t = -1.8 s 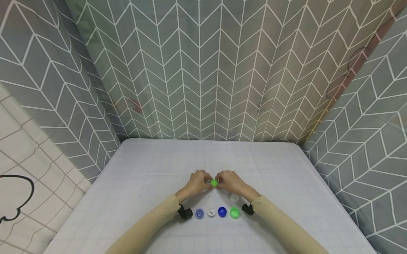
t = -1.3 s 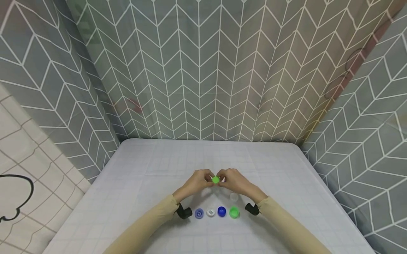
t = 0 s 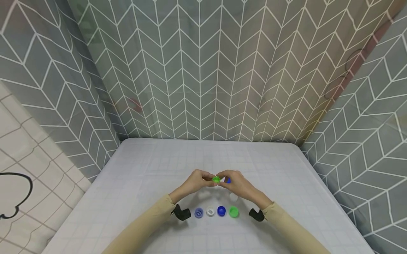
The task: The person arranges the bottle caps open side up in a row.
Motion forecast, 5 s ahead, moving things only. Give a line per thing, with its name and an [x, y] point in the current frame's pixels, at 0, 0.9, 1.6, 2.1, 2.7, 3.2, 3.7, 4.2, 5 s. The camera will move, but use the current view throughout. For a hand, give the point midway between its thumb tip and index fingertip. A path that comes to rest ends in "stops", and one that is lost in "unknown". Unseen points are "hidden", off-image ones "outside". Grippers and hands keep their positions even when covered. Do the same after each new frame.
darker green bottle cap: [216, 180] [241, 192] [247, 209] stops
white bottle cap: [233, 196] [233, 196] [233, 196] [233, 196] [233, 196] [233, 196] [234, 195] [234, 193] [233, 180]
left hand: [216, 183] [238, 197] [244, 216] [244, 214] [232, 197] [232, 204] [232, 201] [233, 197] [232, 182]
right hand: [216, 183] [241, 196] [247, 214] [246, 214] [237, 197] [234, 201] [234, 199] [234, 196] [232, 183]

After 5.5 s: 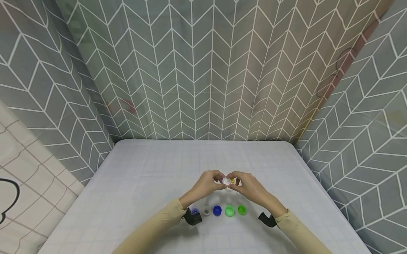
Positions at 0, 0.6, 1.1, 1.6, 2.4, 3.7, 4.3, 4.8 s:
white bottle cap: [226, 181] [235, 184] [252, 193] [254, 207] stops
left hand: [226, 185] [234, 188] [250, 198] [252, 212] [251, 213] [227, 182] [222, 192] [226, 195]
right hand: [227, 185] [236, 188] [253, 197] [256, 211] [253, 212] [236, 185] [232, 190] [231, 190]

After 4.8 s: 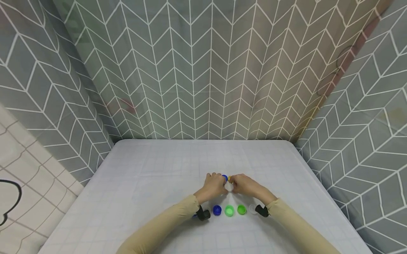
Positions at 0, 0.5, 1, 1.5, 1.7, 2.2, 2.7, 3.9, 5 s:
off-white bottle cap: [229, 186] [229, 185] [229, 180] [229, 182] [230, 183] [228, 183] [232, 183] [269, 207] [267, 205]
left hand: [225, 194] [227, 189] [228, 183] [227, 187] [229, 185] [228, 186] [232, 187] [265, 211] [263, 208]
right hand: [231, 190] [232, 188] [230, 182] [230, 185] [230, 186] [229, 189] [233, 187] [273, 211] [263, 208]

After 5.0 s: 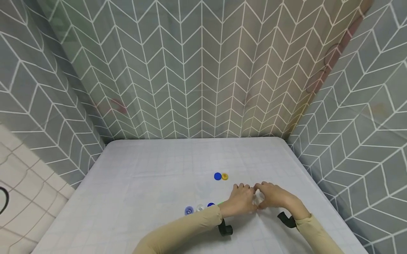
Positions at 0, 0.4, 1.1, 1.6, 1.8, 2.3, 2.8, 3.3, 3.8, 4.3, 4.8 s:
left hand: [256, 204] [243, 190] [214, 172] [212, 176] [212, 179] [215, 181] [215, 179] [217, 177] [218, 181] stops
right hand: [256, 204] [245, 185] [225, 173] [218, 176] [218, 178] stops

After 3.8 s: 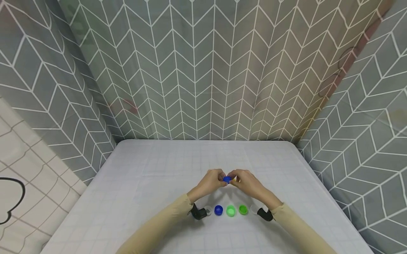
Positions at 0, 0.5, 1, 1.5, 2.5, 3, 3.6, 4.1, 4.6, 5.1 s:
blue bottle cap: [227, 179] [227, 179] [227, 180] [234, 180] [280, 198] [282, 206] stops
left hand: [226, 184] [227, 183] [226, 184] [233, 184] [279, 203] [278, 209] [277, 209] [261, 197] [238, 185] [228, 179]
right hand: [227, 181] [228, 183] [227, 182] [235, 183] [282, 203] [284, 210] [278, 205] [261, 193] [246, 183] [239, 178]

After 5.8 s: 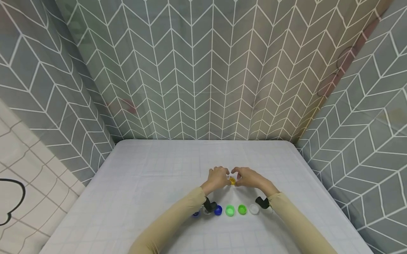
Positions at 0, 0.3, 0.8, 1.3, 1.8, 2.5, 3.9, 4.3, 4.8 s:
yellow bottle cap: [233, 181] [233, 181] [232, 181] [233, 181] [237, 176] [239, 173] [245, 181] [261, 184] [285, 193]
left hand: [230, 181] [231, 184] [230, 185] [232, 185] [235, 180] [238, 176] [243, 184] [260, 188] [283, 198]
right hand: [233, 181] [233, 183] [234, 184] [234, 184] [237, 179] [240, 176] [245, 184] [262, 187] [287, 198]

